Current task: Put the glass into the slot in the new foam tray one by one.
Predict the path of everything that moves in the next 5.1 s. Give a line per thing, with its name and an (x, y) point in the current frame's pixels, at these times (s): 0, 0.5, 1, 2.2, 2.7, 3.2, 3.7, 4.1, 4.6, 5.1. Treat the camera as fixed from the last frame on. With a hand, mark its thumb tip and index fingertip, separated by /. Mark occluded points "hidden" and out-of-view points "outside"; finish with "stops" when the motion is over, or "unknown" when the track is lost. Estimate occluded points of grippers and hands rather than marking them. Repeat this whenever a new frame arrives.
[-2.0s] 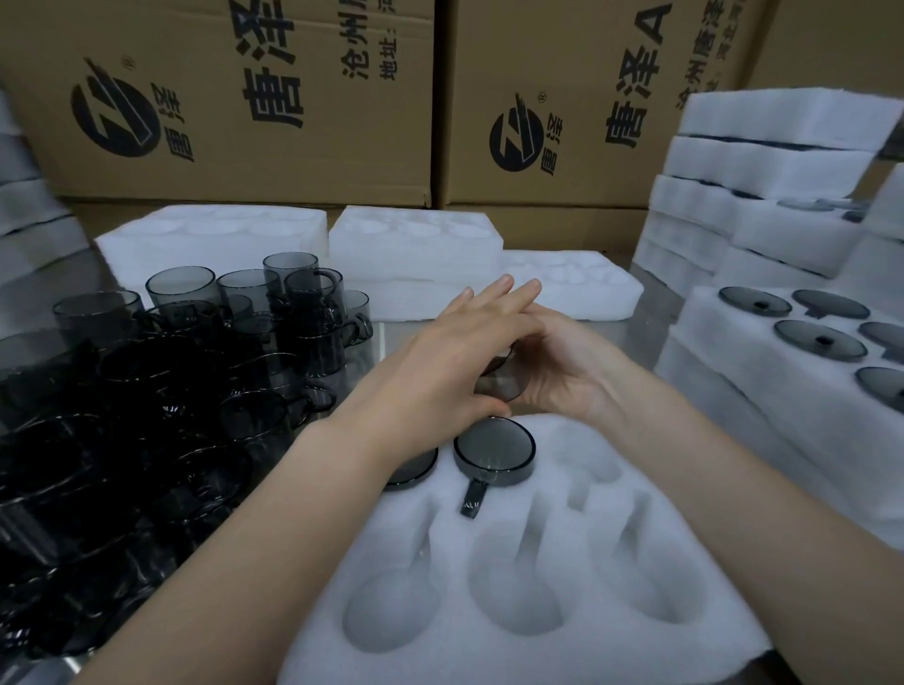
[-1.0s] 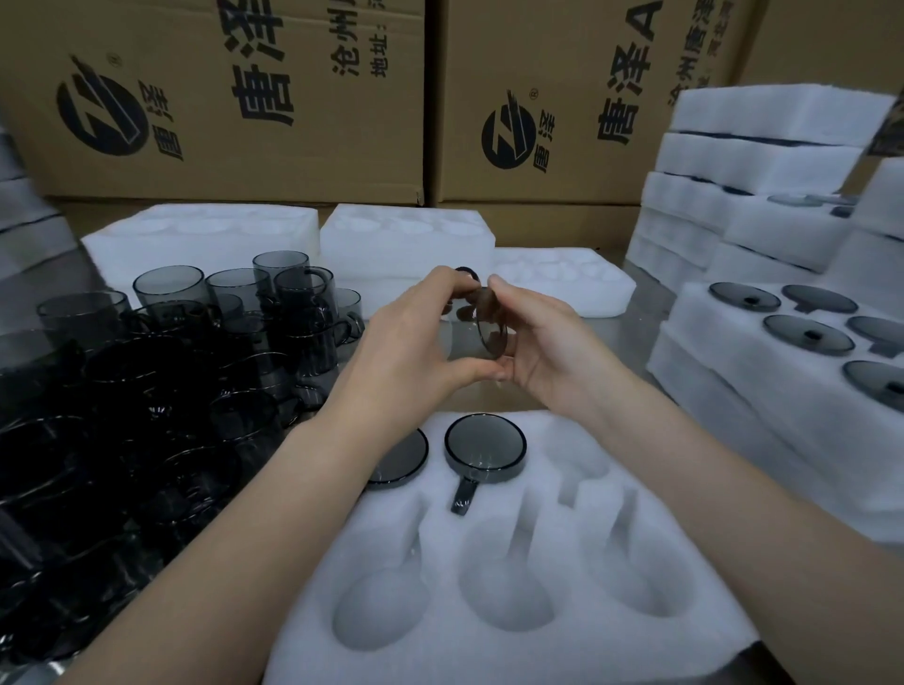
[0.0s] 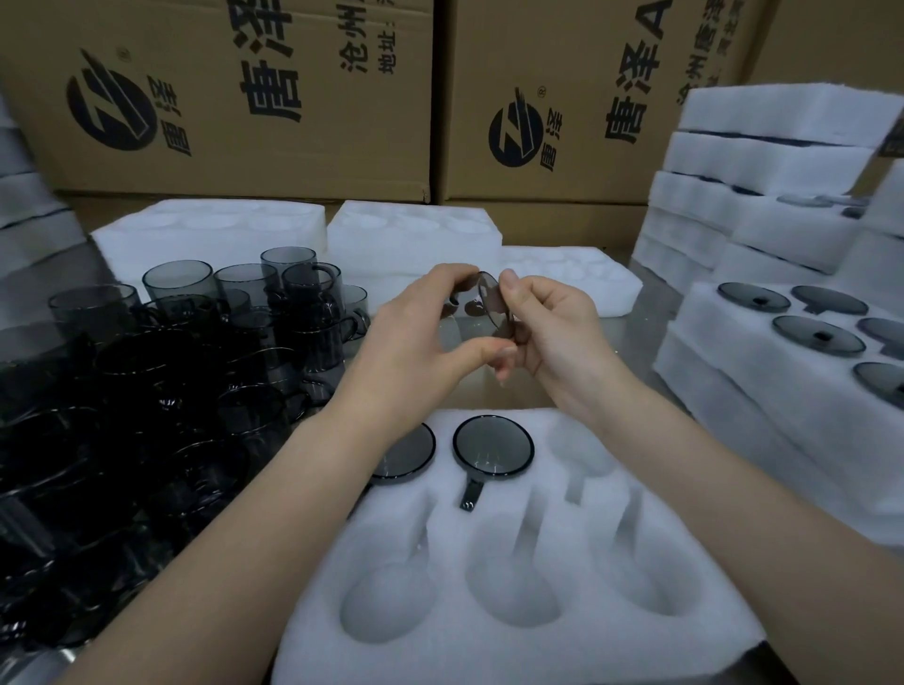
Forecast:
smoky gray glass cup with handle: (476, 309) (503, 329) (539, 289) (556, 397) (561, 413) stops
smoky gray glass cup with handle: (311, 290) (311, 290) (311, 290) (311, 290) (311, 290) (311, 290) (340, 270) (475, 298) (469, 320) (476, 322)
white six-slot foam tray: (513, 545) (513, 545) (516, 542) (497, 489) (499, 492) (501, 509) stops
left hand: (513, 344)/(483, 275) (513, 377)/(533, 277) (516, 525)/(516, 431) (500, 463)/(492, 402) (502, 466)/(486, 407) (502, 470)/(476, 411) (502, 475)/(481, 407) (502, 342)/(431, 296) (481, 363)/(482, 280) (476, 373)/(481, 286)
right hand: (498, 275)/(487, 311) (507, 260)/(468, 302) (556, 282)/(521, 247) (556, 441)/(516, 384) (505, 375)/(496, 329) (400, 287)/(385, 246) (358, 280)/(357, 279) (485, 316)/(499, 279) (457, 344)/(486, 306) (498, 290)/(499, 306)

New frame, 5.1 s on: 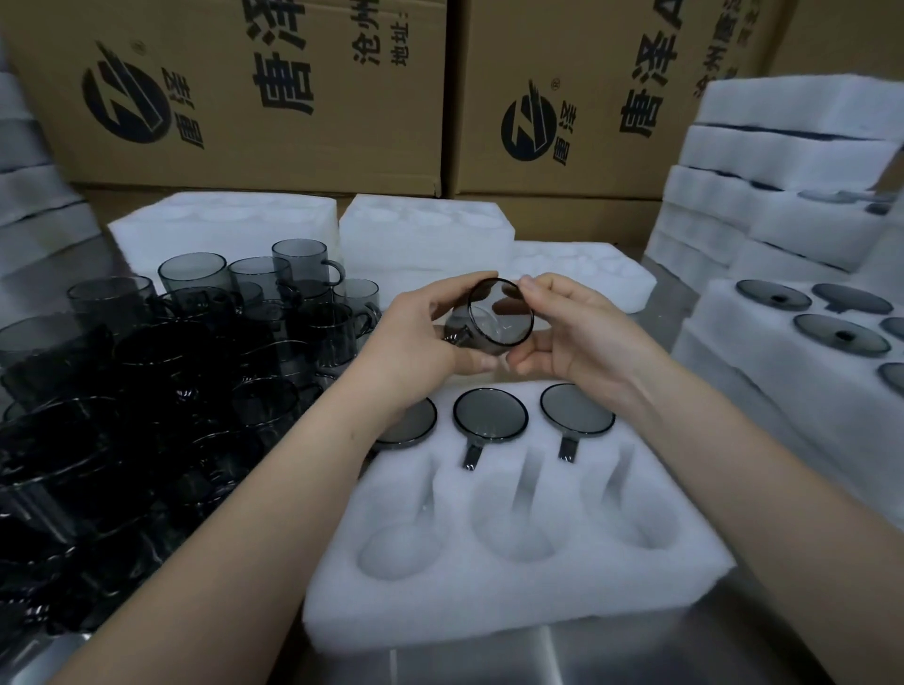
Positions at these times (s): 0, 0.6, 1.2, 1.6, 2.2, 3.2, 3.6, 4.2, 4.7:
smoky gray glass cup with handle: (490, 316) (496, 330) (473, 303) (489, 327) (473, 300) (483, 304) (477, 292) (452, 292) (471, 302)
left hand: (489, 368)/(495, 281) (500, 376)/(510, 295) (491, 345)/(467, 283) (511, 376)/(506, 311) (509, 336)/(491, 284) (527, 343)/(496, 285) (521, 320)/(477, 276) (445, 242)/(460, 283) (492, 287)/(473, 293)
right hand: (512, 284)/(513, 301) (490, 278)/(517, 303) (500, 294)/(473, 295) (465, 315)/(506, 317) (488, 318)/(471, 285) (490, 287)/(492, 291) (525, 262)/(498, 281) (490, 302)/(472, 316) (511, 265)/(523, 337)

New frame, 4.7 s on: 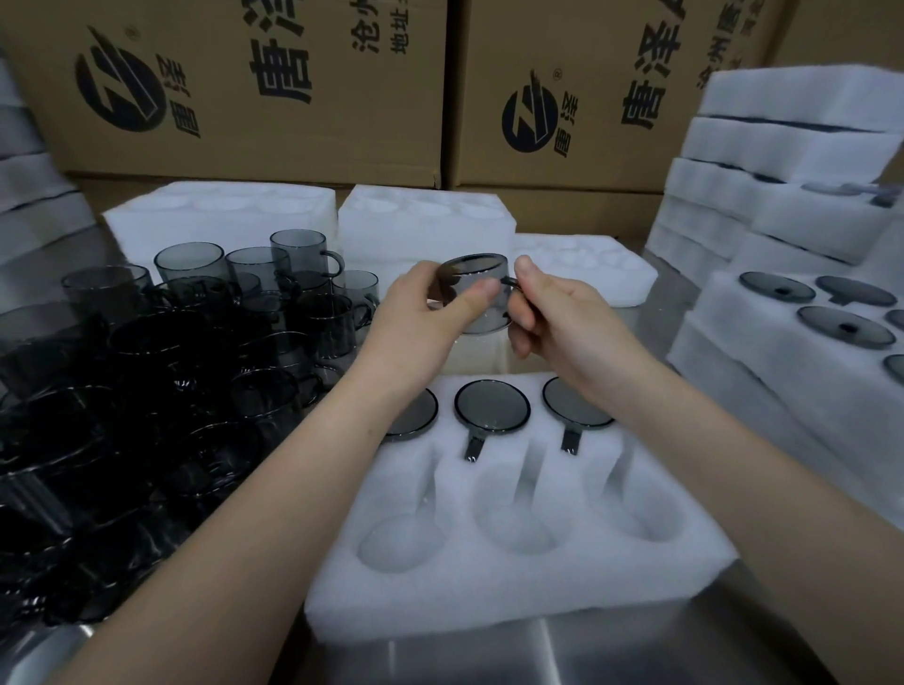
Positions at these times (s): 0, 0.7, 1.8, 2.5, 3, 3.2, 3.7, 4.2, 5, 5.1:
smoky gray glass cup with handle: (473, 292) (482, 306) (496, 279) (510, 278) (520, 292) (518, 276) (528, 312) (506, 307) (489, 294) (495, 297)
left hand: (494, 277)/(475, 284) (490, 258)/(472, 313) (540, 311)/(502, 251) (523, 303)/(506, 239) (533, 345)/(524, 256) (501, 333)/(517, 245) (527, 364)/(546, 253) (550, 332)/(478, 232) (523, 305)/(502, 251) (526, 310)/(500, 231)
right hand: (514, 255)/(525, 328) (515, 272)/(502, 303) (509, 253)/(483, 247) (539, 235)/(477, 261) (547, 246)/(500, 260) (549, 224)/(468, 260) (522, 254)/(489, 268) (503, 282)/(497, 284) (511, 281)/(476, 259) (515, 283)/(492, 263)

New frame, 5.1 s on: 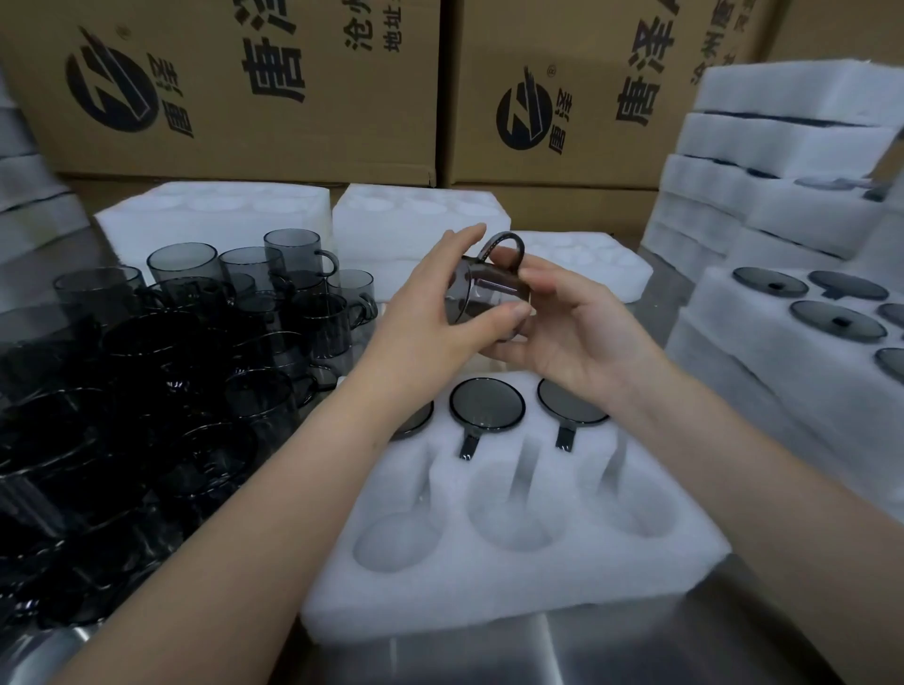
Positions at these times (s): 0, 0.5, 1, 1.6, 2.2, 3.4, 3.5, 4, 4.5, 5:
smoky gray glass cup with handle: (489, 295) (498, 317) (509, 291) (489, 298) (500, 300) (421, 488) (428, 498) (412, 522) (393, 508) (393, 508)
smoky gray glass cup with handle: (322, 325) (322, 325) (322, 325) (322, 325) (322, 325) (322, 325) (322, 325) (322, 325) (322, 325) (442, 302)
left hand: (519, 308)/(493, 229) (506, 357)/(500, 241) (514, 317)/(479, 258) (531, 328)/(516, 289) (530, 326)/(493, 272) (464, 511)/(455, 373) (464, 519)/(456, 377) (479, 432)/(462, 394) (381, 357)/(406, 366) (480, 336)/(418, 267)
right hand: (509, 281)/(485, 260) (497, 282)/(478, 269) (522, 243)/(489, 252) (505, 269)/(490, 262) (523, 249)/(494, 269) (495, 287)/(473, 311) (489, 296)/(467, 317) (390, 298)/(363, 275) (370, 329)/(363, 334) (436, 292)/(460, 279)

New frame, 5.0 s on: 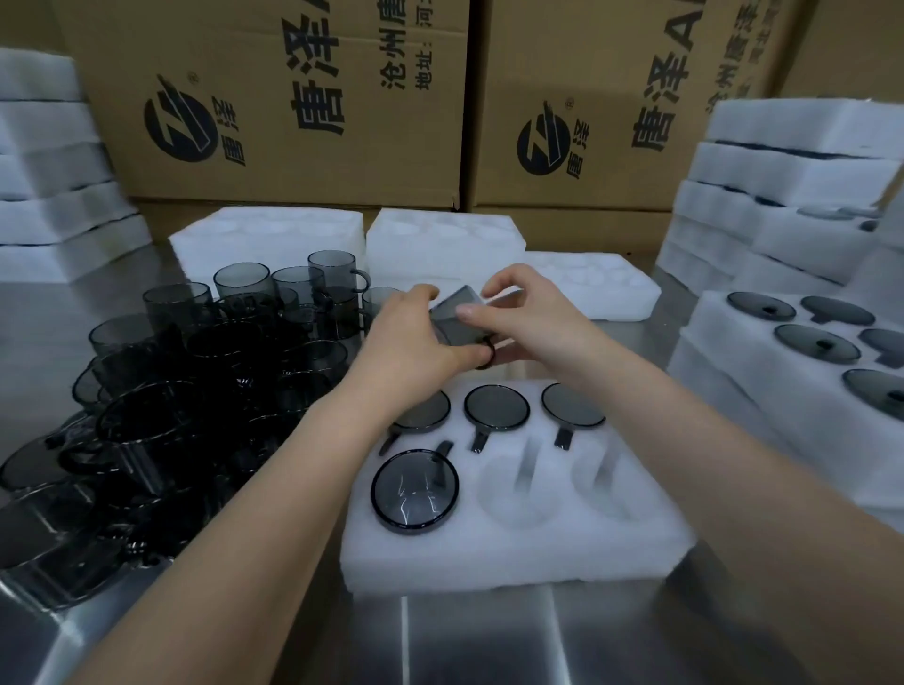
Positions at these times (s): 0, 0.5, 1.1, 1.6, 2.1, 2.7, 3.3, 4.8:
smoky gray glass cup with handle: (460, 319) (493, 328) (484, 313) (499, 333) (486, 309) (493, 317) (506, 309) (518, 314)
left hand: (492, 349)/(441, 287) (507, 366)/(499, 295) (509, 359)/(502, 295) (525, 374)/(519, 312) (510, 304)/(491, 301) (516, 360)/(489, 289) (538, 341)/(505, 291) (526, 354)/(545, 275)
right hand: (455, 310)/(477, 299) (476, 314)/(513, 307) (510, 310)/(492, 291) (477, 304)/(516, 312) (500, 288)/(480, 274) (478, 299)/(486, 286) (544, 262)/(498, 271) (519, 274)/(482, 286)

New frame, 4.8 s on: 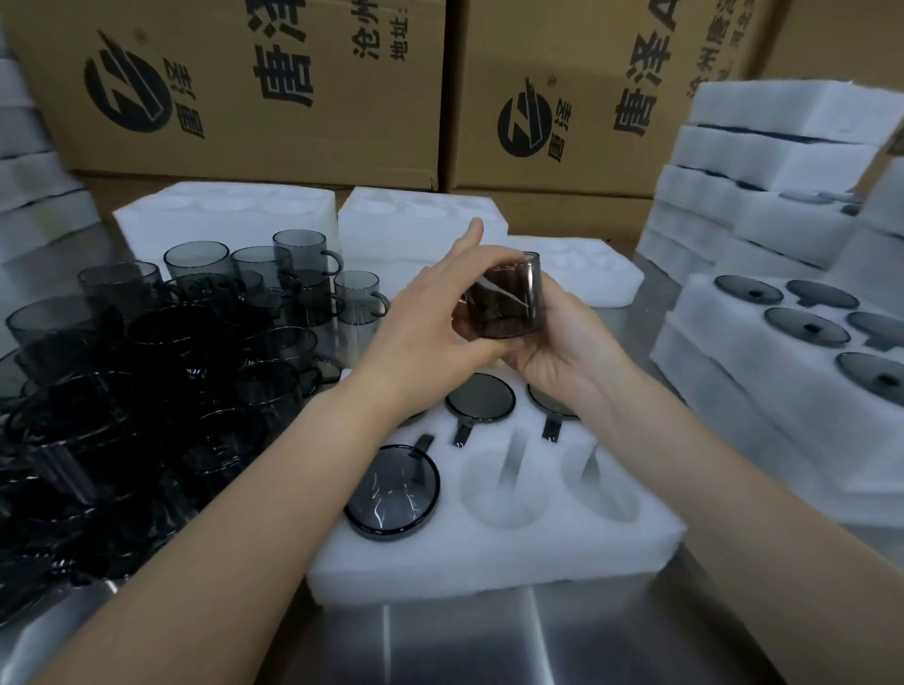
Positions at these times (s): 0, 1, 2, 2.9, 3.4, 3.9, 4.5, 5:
smoky gray glass cup with handle: (503, 295) (482, 303) (466, 284) (471, 292) (486, 290) (485, 287) (502, 327) (509, 472)
left hand: (511, 339)/(532, 252) (456, 328)/(510, 260) (483, 288)/(463, 237) (504, 334)/(488, 275) (523, 333)/(491, 272) (513, 329)/(484, 265) (563, 376)/(548, 293) (562, 537)/(525, 413)
right hand: (503, 254)/(464, 266) (495, 265)/(506, 295) (508, 257)/(488, 261) (457, 299)/(469, 282) (508, 251)/(487, 284) (475, 270)/(489, 287) (538, 269)/(514, 278) (530, 276)/(513, 273)

